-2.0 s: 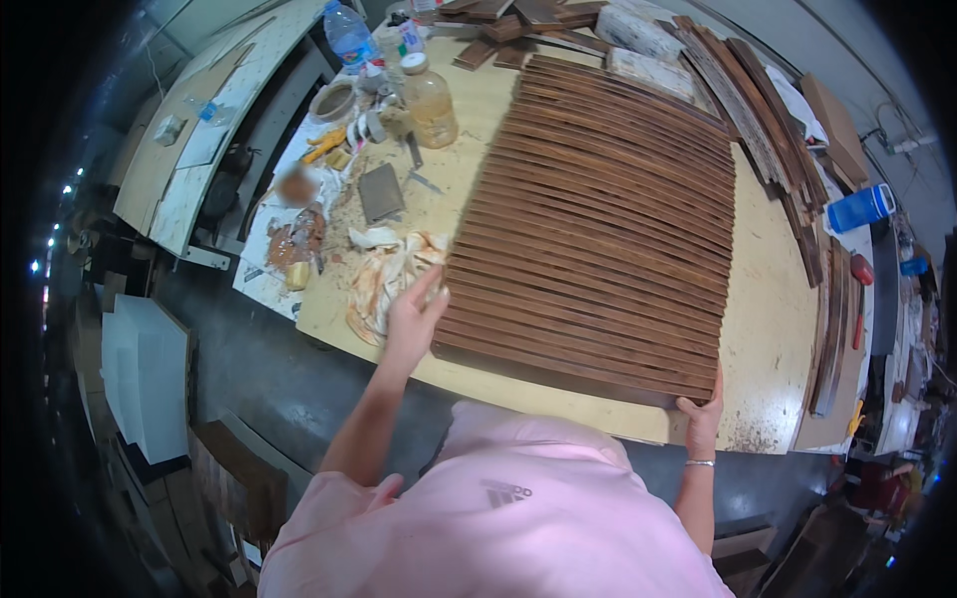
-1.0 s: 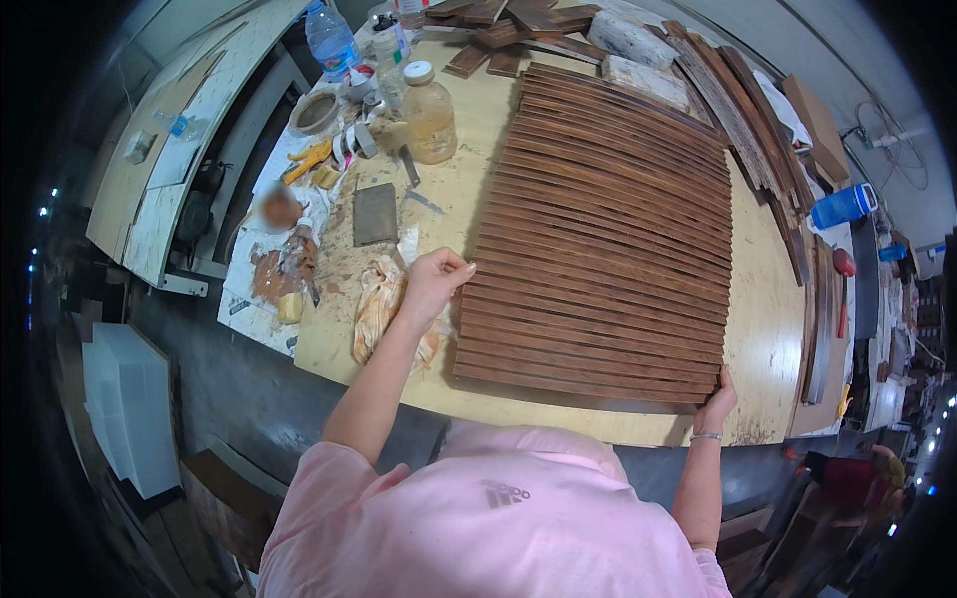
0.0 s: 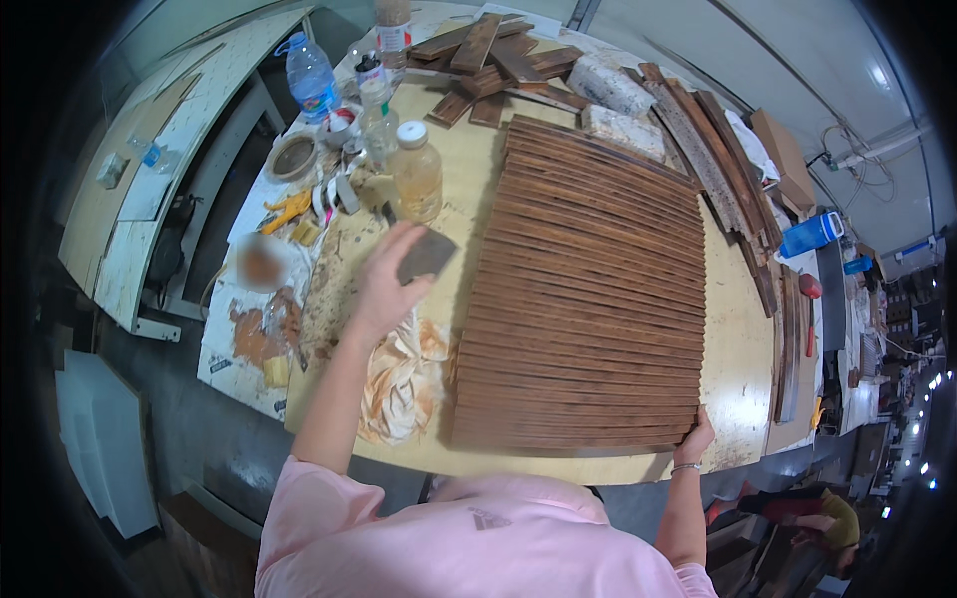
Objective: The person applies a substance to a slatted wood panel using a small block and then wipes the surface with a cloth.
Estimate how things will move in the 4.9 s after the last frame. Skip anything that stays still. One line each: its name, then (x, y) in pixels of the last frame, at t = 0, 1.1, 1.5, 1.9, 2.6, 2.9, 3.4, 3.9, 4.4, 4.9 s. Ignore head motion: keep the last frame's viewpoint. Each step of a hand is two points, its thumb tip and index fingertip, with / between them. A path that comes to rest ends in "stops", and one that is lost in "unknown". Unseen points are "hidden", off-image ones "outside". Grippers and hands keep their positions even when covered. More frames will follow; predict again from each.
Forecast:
gray sanding block: (425, 257) (489, 281) (462, 432) (536, 425) (707, 324) (700, 295) (697, 282) (546, 278) (404, 247) (404, 247)
left hand: (427, 276)/(419, 229) (474, 310)/(497, 265) (453, 463)/(456, 420) (521, 448)/(536, 403) (693, 337)/(710, 322) (691, 303)/(705, 289) (688, 296)/(705, 277) (551, 306)/(549, 260) (346, 309)/(331, 285) (286, 357)/(265, 353)
right hand: (701, 407)/(693, 401) (701, 413)/(689, 411) (701, 404)/(690, 405) (688, 400)/(679, 402) (648, 430)/(675, 403) (649, 437)/(674, 405) (647, 442)/(672, 409) (655, 435)/(673, 408) (680, 419)/(690, 403) (688, 415)/(694, 402)

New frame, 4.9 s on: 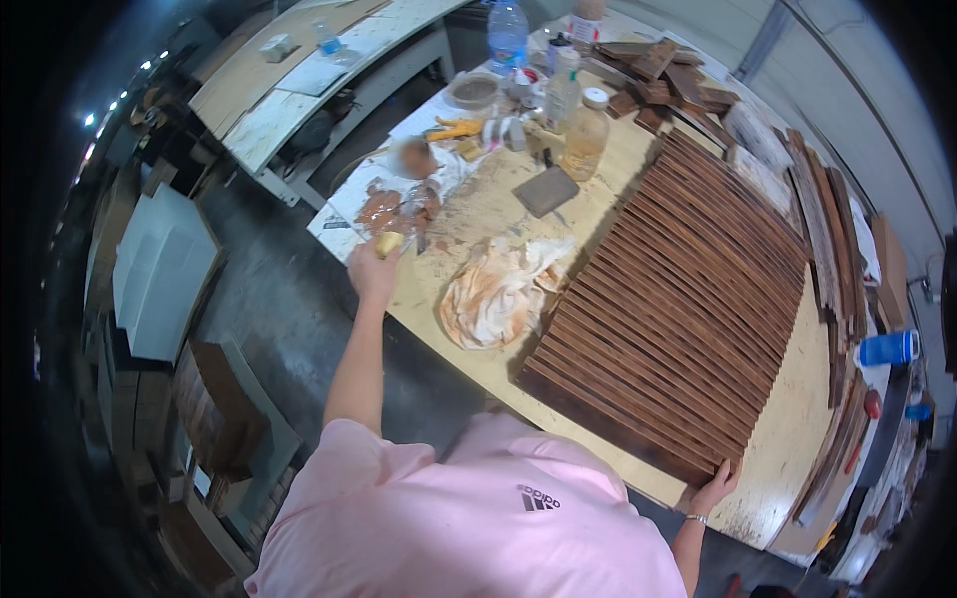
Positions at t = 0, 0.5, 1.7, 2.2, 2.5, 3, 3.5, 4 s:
small yellow sponge block: (387, 244) (599, 354) (699, 434) (723, 451) (715, 450) (688, 454) (552, 398) (495, 332)
left hand: (395, 250)/(376, 240) (570, 337)/(590, 341) (660, 422)/(693, 414) (689, 438)/(723, 433) (683, 446)/(712, 441) (653, 451)/(683, 441) (515, 390)/(544, 372) (470, 331)/(487, 305)
right hand: (727, 460)/(737, 452) (715, 451)/(730, 445) (677, 463)/(726, 431) (677, 464)/(725, 434) (677, 469)/(728, 434) (675, 471)/(727, 433) (676, 471)/(728, 434) (683, 470)/(730, 436)

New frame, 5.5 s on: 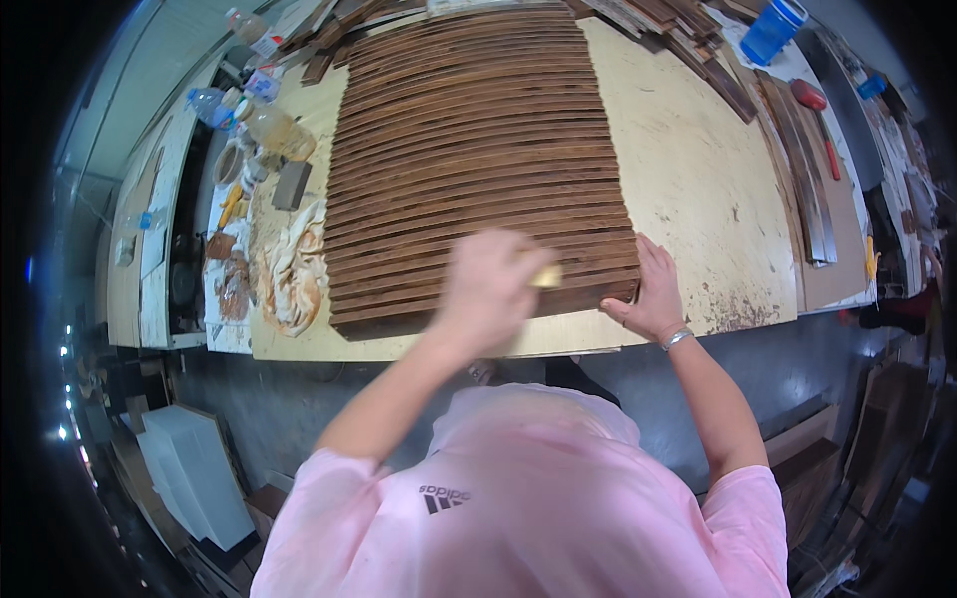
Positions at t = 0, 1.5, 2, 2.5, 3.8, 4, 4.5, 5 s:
small yellow sponge block: (541, 274) (493, 249) (545, 236) (550, 212) (551, 136) (616, 181) (475, 166) (512, 178)
left hand: (524, 282)/(546, 259) (476, 259)/(496, 233) (525, 231)/(558, 223) (533, 208)/(559, 200) (552, 144)/(552, 120) (612, 192)/(615, 166) (477, 174)/(471, 152) (513, 188)/(507, 160)
right hand: (607, 302)/(633, 235) (605, 305)/(634, 235) (599, 306)/(631, 235) (599, 305)/(630, 237) (582, 312)/(621, 236) (582, 311)/(622, 237) (587, 315)/(624, 238) (593, 314)/(627, 240)

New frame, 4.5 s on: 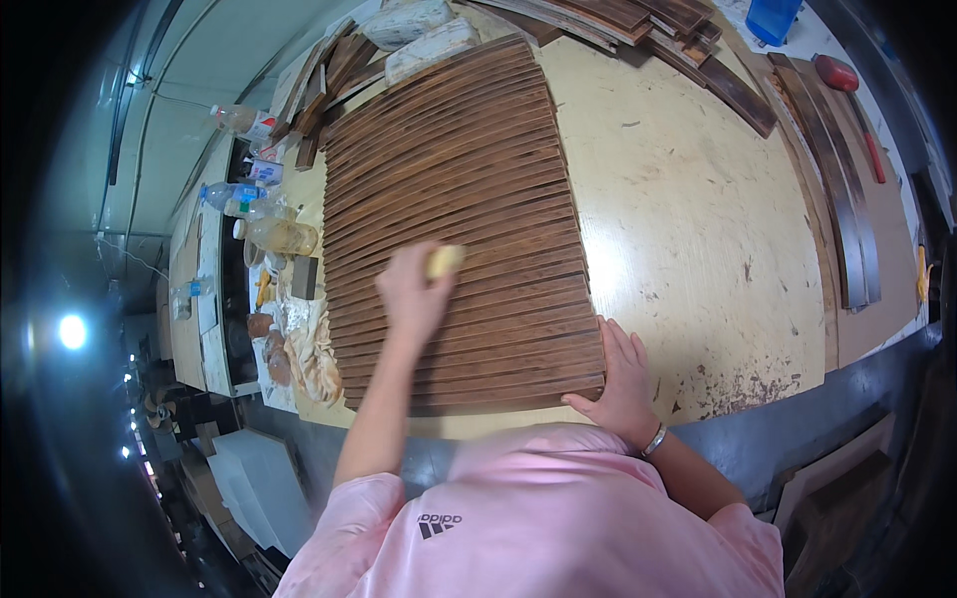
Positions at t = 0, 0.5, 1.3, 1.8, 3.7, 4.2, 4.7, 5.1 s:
small yellow sponge block: (444, 262) (478, 272) (458, 263) (564, 254) (316, 362) (336, 349) (316, 365) (407, 344)
left hand: (448, 268)/(437, 249) (482, 281)/(469, 255) (456, 272)/(460, 251) (552, 274)/(573, 251) (321, 362)/(317, 342) (333, 363)/(332, 343) (323, 374)/(319, 356) (412, 353)/(397, 339)

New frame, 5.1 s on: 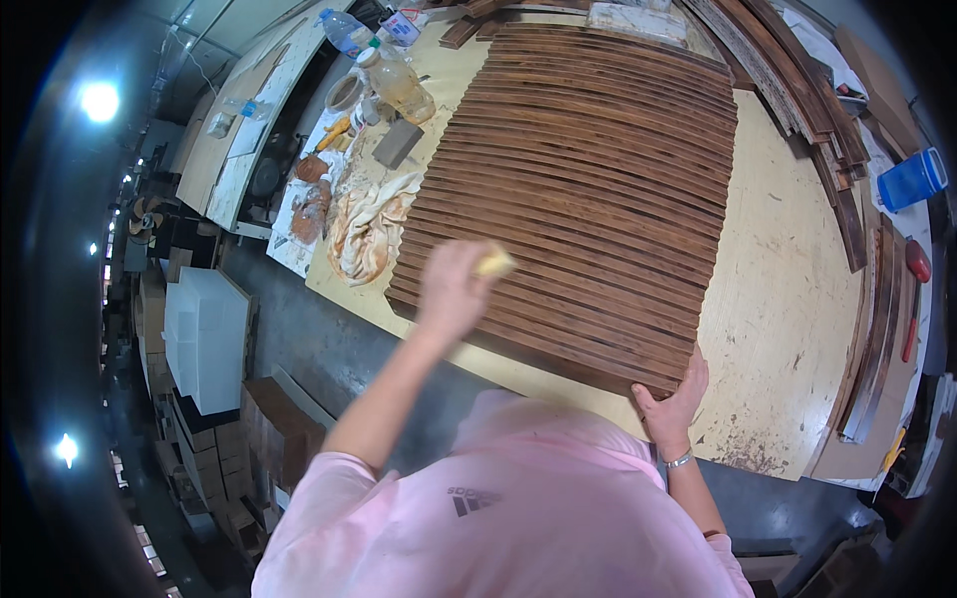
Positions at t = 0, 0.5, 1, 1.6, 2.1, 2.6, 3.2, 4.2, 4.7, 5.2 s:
small yellow sponge block: (493, 263) (564, 279) (514, 261) (659, 273) (500, 254) (605, 259) (578, 274) (495, 179) (739, 221) (403, 153)
left hand: (491, 275)/(488, 252) (557, 293)/(561, 268) (501, 273)/(518, 252) (647, 280)/(660, 270) (491, 261)/(507, 243) (588, 261)/(616, 252) (565, 266)/(594, 272) (478, 181)/(502, 169) (730, 221)/(748, 220) (397, 155)/(417, 142)
right hand: (633, 388)/(692, 342) (626, 388)/(687, 341) (620, 387)/(685, 338) (621, 382)/(687, 337) (708, 341)/(728, 325) (709, 317)/(734, 300) stops

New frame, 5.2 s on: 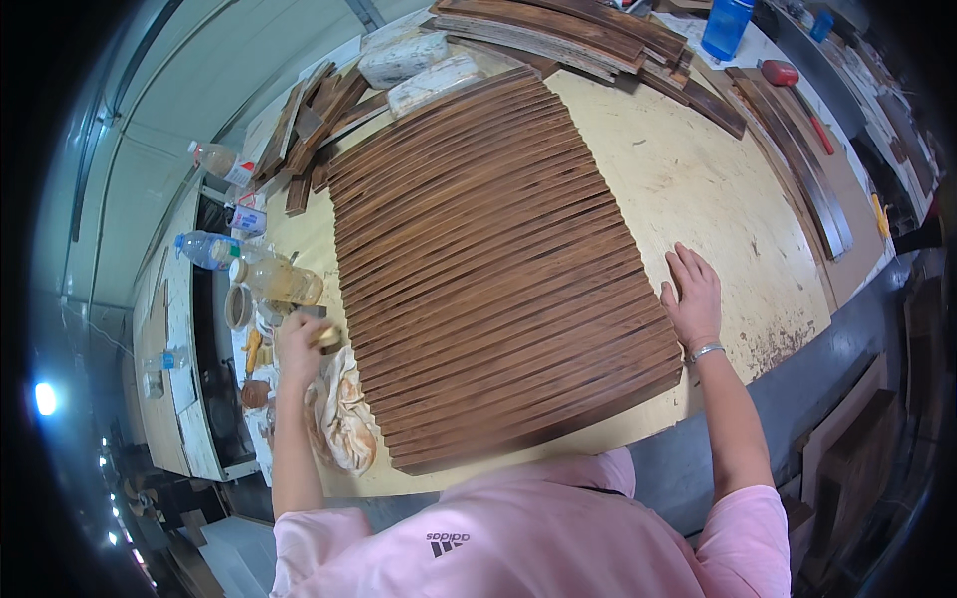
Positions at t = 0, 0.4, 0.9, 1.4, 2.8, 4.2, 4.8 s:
small yellow sponge block: (325, 335) (460, 246) (600, 171) (344, 285) (351, 326) (287, 449) (325, 376)
left hand: (321, 340)/(329, 318) (450, 255)/(463, 229) (590, 171)/(605, 161) (334, 298)/(345, 277) (355, 335)/(345, 321) (288, 452)/(286, 457) (317, 384)/(319, 379)
right hand: (666, 285)/(670, 255) (666, 287)/(671, 257) (663, 289)/(667, 261) (666, 289)/(670, 259) (683, 276)/(684, 248) (707, 257)/(695, 236) (684, 276)/(681, 248)

